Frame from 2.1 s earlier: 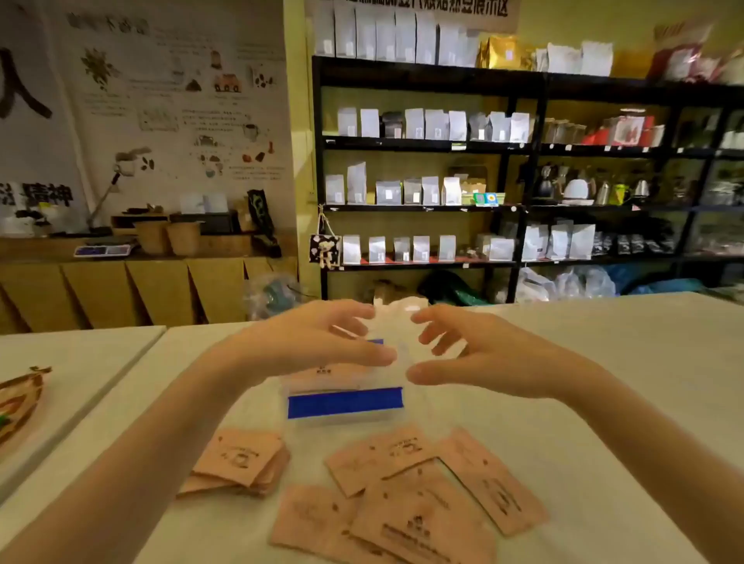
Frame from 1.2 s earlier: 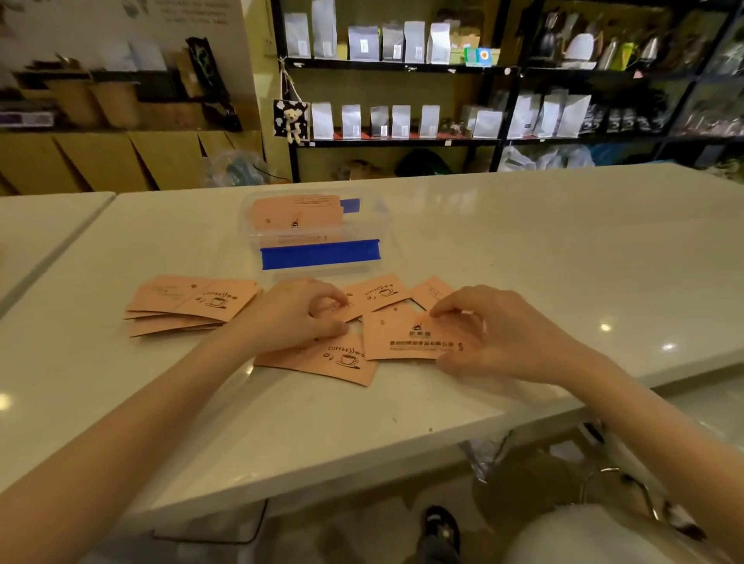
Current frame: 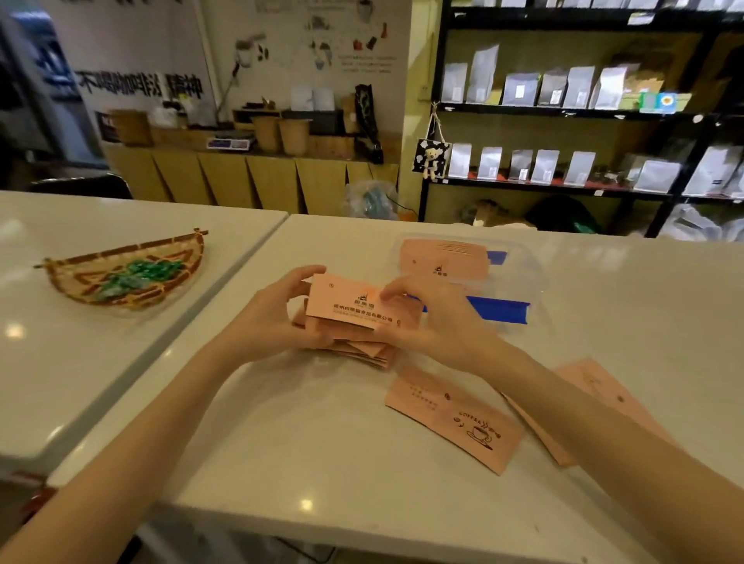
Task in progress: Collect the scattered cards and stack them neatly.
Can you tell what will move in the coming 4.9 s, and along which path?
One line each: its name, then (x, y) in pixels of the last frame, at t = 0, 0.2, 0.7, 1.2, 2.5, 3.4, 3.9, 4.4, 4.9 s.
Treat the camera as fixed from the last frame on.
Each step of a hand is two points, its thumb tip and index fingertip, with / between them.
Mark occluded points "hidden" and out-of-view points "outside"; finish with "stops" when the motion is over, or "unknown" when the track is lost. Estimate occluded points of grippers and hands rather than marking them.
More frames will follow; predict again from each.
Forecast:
brown card with company logo: (360, 306) (354, 322) (340, 322) (340, 322) hidden hidden hidden hidden hidden
brown card with coffee cup print: (453, 419) (453, 419) (453, 419) (461, 418) (343, 322) hidden hidden hidden hidden
brown card with coffee cup print: (546, 436) (546, 436) (546, 436) (547, 402) (363, 293) (349, 313) stops
brown card with coffee cup print: (608, 398) (608, 398) (608, 398) (608, 398) (608, 398) (608, 398) (608, 398) (662, 411) (604, 359)
left hand: (335, 339)/(331, 267) (338, 347)/(328, 273) (463, 422)/(476, 332) (451, 438)/(459, 377) (359, 340)/(363, 290) (513, 382)/(515, 288) (608, 414)/(627, 346) (591, 407)/(606, 362) (562, 366)/(549, 315)
right hand: (372, 328)/(374, 292) (370, 344)/(369, 308) (464, 367)/(461, 312) (536, 442)/(553, 376) (364, 323)/(377, 270) (492, 335)/(492, 271) (616, 419)/(635, 362) (622, 448)/(630, 404) (582, 390)/(573, 324)

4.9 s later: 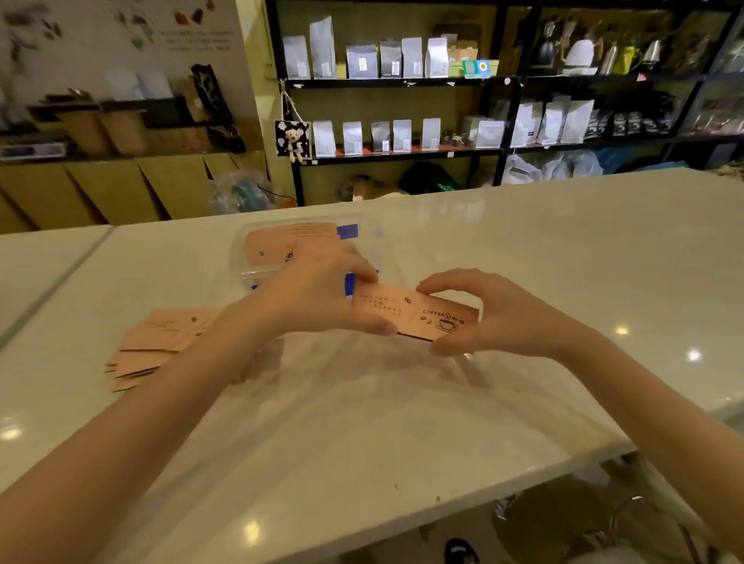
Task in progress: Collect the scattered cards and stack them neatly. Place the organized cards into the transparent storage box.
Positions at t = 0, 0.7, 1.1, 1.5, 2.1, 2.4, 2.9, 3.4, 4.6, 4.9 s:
stack of brown paper cards: (160, 351) (160, 351) (160, 351) (160, 351) (170, 349) (166, 358) (264, 317) (280, 326) (285, 323) (287, 325)
brown card with coffee cup print: (415, 313) (165, 309) (174, 334) (185, 336) hidden hidden hidden hidden hidden hidden
left hand: (400, 326)/(389, 278) (153, 331)/(154, 284) (157, 354)/(161, 312) (153, 316)/(155, 303) (166, 358)/(175, 334) (159, 378)/(162, 330) (255, 336)/(246, 287) (271, 349)/(258, 283) (256, 334)/(237, 276) (250, 342)/(254, 286)
right hand: (422, 343)/(408, 283) (188, 330)/(199, 280) (176, 357)/(196, 307) (207, 311)/(217, 291) (200, 351)/(206, 330) (201, 363)/(199, 320) (305, 336)/(296, 280) (319, 352)/(310, 285) (312, 336)/(315, 274) (321, 331)/(322, 271)

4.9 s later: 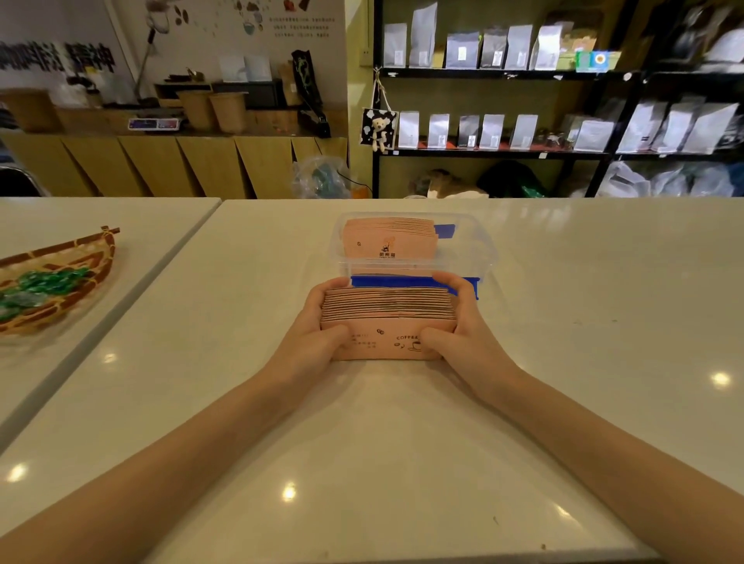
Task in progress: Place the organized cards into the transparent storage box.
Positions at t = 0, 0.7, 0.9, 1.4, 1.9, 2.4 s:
stack of brown paper cards: (388, 323) (396, 304) (404, 230) (393, 238) (392, 251) (393, 252)
left hand: (345, 332)/(356, 278) (366, 328)/(379, 290) (367, 253)/(376, 217) (366, 251)/(368, 225) (363, 258)/(368, 237) (355, 253)/(359, 223)
right hand: (415, 333)/(423, 271) (423, 319)/(418, 277) (434, 249)/(430, 206) (415, 249)/(413, 219) (417, 259)/(416, 236) (427, 193)/(435, 228)

